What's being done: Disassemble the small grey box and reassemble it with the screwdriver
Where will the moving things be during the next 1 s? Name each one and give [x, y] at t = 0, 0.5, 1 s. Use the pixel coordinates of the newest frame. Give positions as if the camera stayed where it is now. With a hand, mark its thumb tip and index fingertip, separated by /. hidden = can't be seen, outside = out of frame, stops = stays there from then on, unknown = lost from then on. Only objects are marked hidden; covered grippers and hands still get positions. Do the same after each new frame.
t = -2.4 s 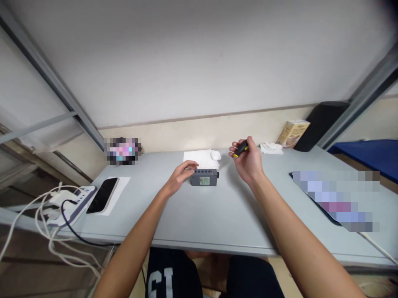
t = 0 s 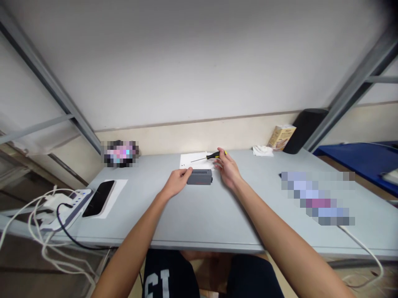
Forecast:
black and yellow screwdriver: [209, 156] [200, 161] [201, 161]
left hand: [192, 168]/[191, 181] [177, 164]/[182, 167] [181, 168]/[182, 167]
right hand: [220, 149]/[218, 148] [205, 160]/[206, 156] [209, 157]/[209, 156]

